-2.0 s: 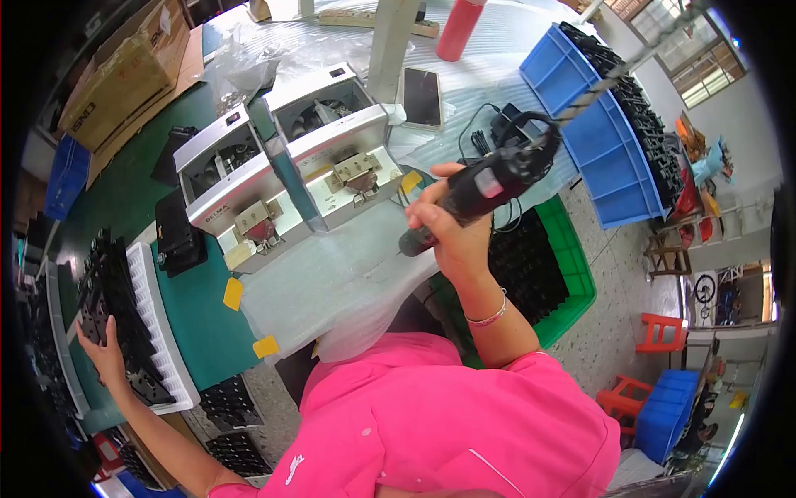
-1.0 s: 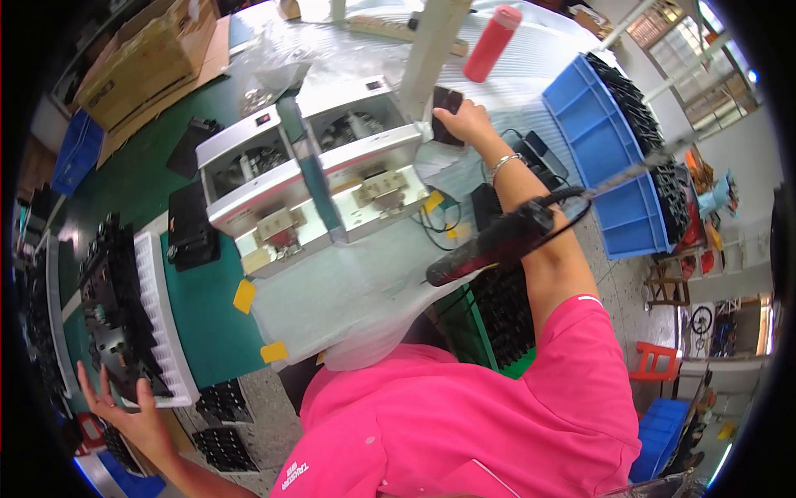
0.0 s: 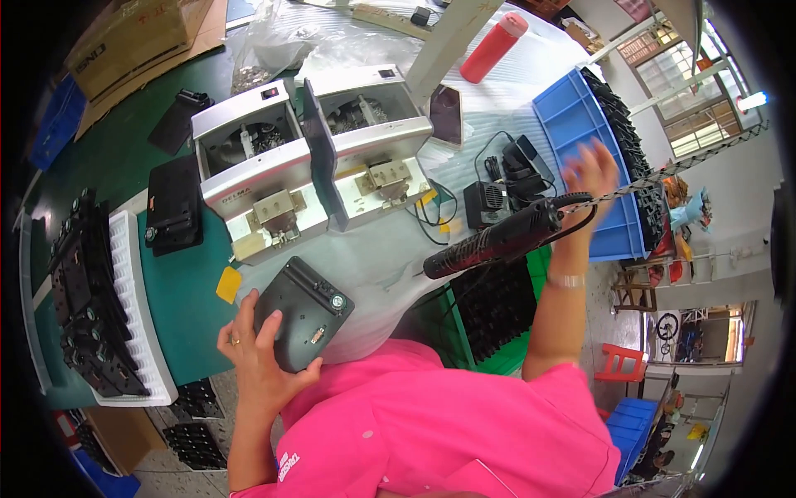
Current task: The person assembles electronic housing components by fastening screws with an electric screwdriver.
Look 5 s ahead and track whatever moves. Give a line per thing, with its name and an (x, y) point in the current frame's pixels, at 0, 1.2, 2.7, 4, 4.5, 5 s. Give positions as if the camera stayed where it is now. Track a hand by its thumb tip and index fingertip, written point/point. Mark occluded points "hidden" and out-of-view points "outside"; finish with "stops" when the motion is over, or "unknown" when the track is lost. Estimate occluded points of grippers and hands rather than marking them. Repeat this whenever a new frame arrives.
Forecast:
black electric screwdriver: (495, 242) (420, 249) (343, 194) (343, 303) (386, 283) (378, 272)
black plastic housing plate: (302, 314) (295, 305) (298, 299) stops
left hand: (311, 363)/(277, 314) (308, 347)/(290, 293) (316, 333)/(316, 328) (315, 326)/(310, 324) (316, 327)/(312, 322) (340, 321)/(342, 303)
right hand: (583, 154)/(595, 145) (440, 269)/(453, 145) (307, 173)/(333, 104) (320, 312)/(322, 239) (377, 279)/(386, 210) (353, 264)/(365, 207)

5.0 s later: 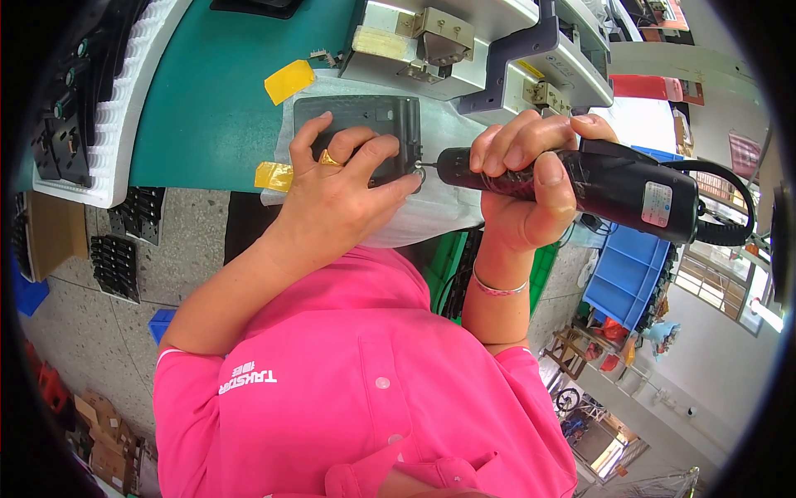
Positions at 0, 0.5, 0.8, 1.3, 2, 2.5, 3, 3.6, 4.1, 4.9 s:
black electric screwdriver: (570, 183) (564, 171) (566, 175) (554, 177) (634, 115) (621, 89) (624, 62) (573, 222) (575, 224) (586, 241)
left hand: (390, 201)/(411, 183) (399, 197)/(412, 183) (404, 192)/(406, 184) (399, 195)/(405, 186) (403, 181)/(399, 184) (409, 180)/(406, 179) (412, 179)/(412, 174) (410, 171)/(410, 172) (408, 178)/(416, 170) (417, 204)/(417, 192)
right hand: (544, 154)/(588, 116) (496, 137)/(560, 103) (502, 138)/(556, 117) (486, 152)/(549, 118) (622, 66)/(674, 55) (590, 33)/(635, 20) (558, 28)/outside (545, 207)/(594, 158) (556, 216)/(607, 159) (581, 246)/(634, 181)

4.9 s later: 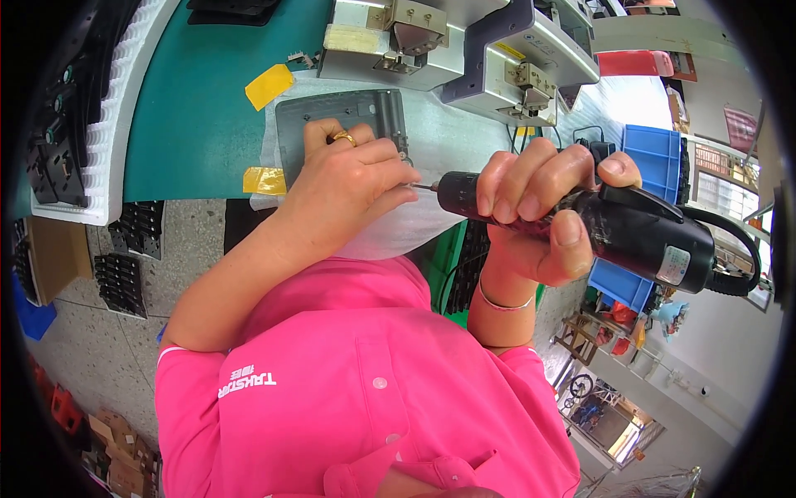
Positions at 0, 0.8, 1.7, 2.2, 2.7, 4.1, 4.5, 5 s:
black electric screwdriver: (577, 222) (552, 196) (551, 206) (549, 176) (550, 174) (655, 171) (648, 167) (650, 160)
left hand: (407, 197)/(405, 185) (372, 175)/(402, 170) (370, 183)/(397, 177) (370, 183)/(397, 177) (369, 182)/(397, 177) (333, 196)/(338, 152) stops
right hand: (571, 226)/(624, 154) (511, 181)/(569, 127) (537, 191)/(586, 149) (532, 155)/(586, 115) (531, 151)/(582, 111) (655, 141)/(686, 136) (641, 137)/(670, 129) (639, 122)/(671, 116)

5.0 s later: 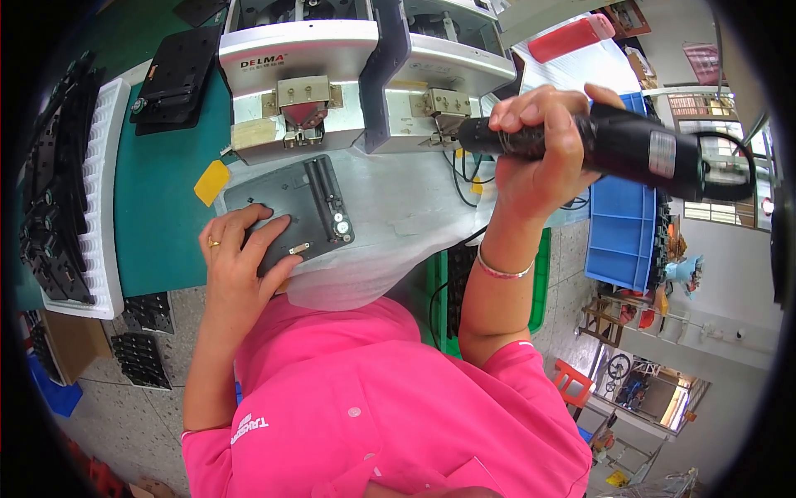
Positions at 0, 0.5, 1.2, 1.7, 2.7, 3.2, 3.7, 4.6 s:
black electric screwdriver: (582, 144) (559, 162) (407, 225) (379, 243) (586, 178) (579, 165) (586, 157) (461, 216)
left hand: (291, 262)/(281, 224) (293, 263)/(284, 229) (297, 254)/(293, 249) (300, 255)/(293, 252) unknown
right hand: (554, 107)/(596, 83) (572, 140)/(591, 84) (331, 227)/(379, 151) (298, 250)/(321, 180) (587, 156)/(627, 134) (572, 133)/(615, 111) (571, 121)/(614, 94) (496, 202)/(516, 92)

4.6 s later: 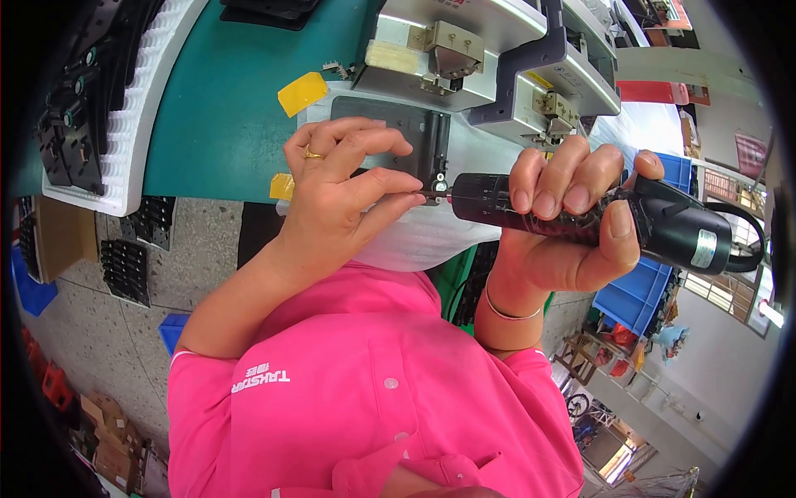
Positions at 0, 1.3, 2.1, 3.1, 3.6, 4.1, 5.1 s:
black electric screwdriver: (595, 215) (542, 231) (541, 242) (536, 240) (537, 243) (537, 246) (509, 201)
left hand: (406, 204)/(409, 188) (381, 205)/(376, 198) (380, 208)/(370, 201) (380, 209)/(368, 202) (380, 208)/(375, 198) (380, 210)/(380, 198) (366, 208)/(366, 179)
right hand: (630, 215)/(663, 144) (524, 222)/(591, 138) (547, 256)/(607, 159) (535, 256)/(588, 156) (542, 262)/(603, 167) (546, 265)/(607, 174) (439, 181)/(517, 108)

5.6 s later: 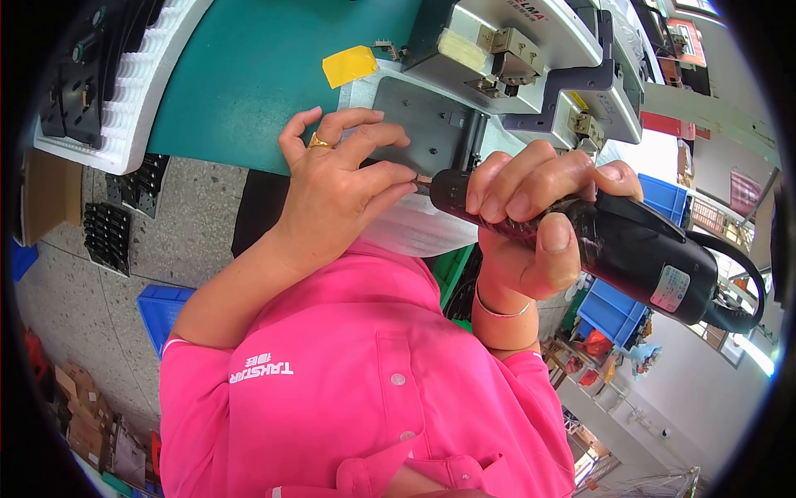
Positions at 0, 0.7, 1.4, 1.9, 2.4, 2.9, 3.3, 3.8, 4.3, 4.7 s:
black electric screwdriver: (575, 233) (567, 214) (553, 202) (545, 211) (599, 258) (605, 236) (600, 225) (602, 233) (598, 230) (593, 224)
black plastic housing plate: (424, 133) (424, 133) (422, 134) (412, 141) (403, 152) (341, 145) outside outside outside outside
left hand: (398, 191)/(400, 182) (397, 196)/(398, 173) (395, 195)/(399, 171) (383, 192)/(409, 121) (369, 200)/(383, 150) (320, 216)/(302, 160) outside outside outside outside
right hand: (560, 231)/(623, 157) (519, 186)/(591, 134) (483, 173)/(552, 124) (463, 175)/(525, 156) (606, 250)/(629, 221) (605, 230)/(629, 203) (595, 214)/(616, 193) (596, 225)/(617, 199) (592, 217)/(610, 197) (589, 211)/(607, 192)

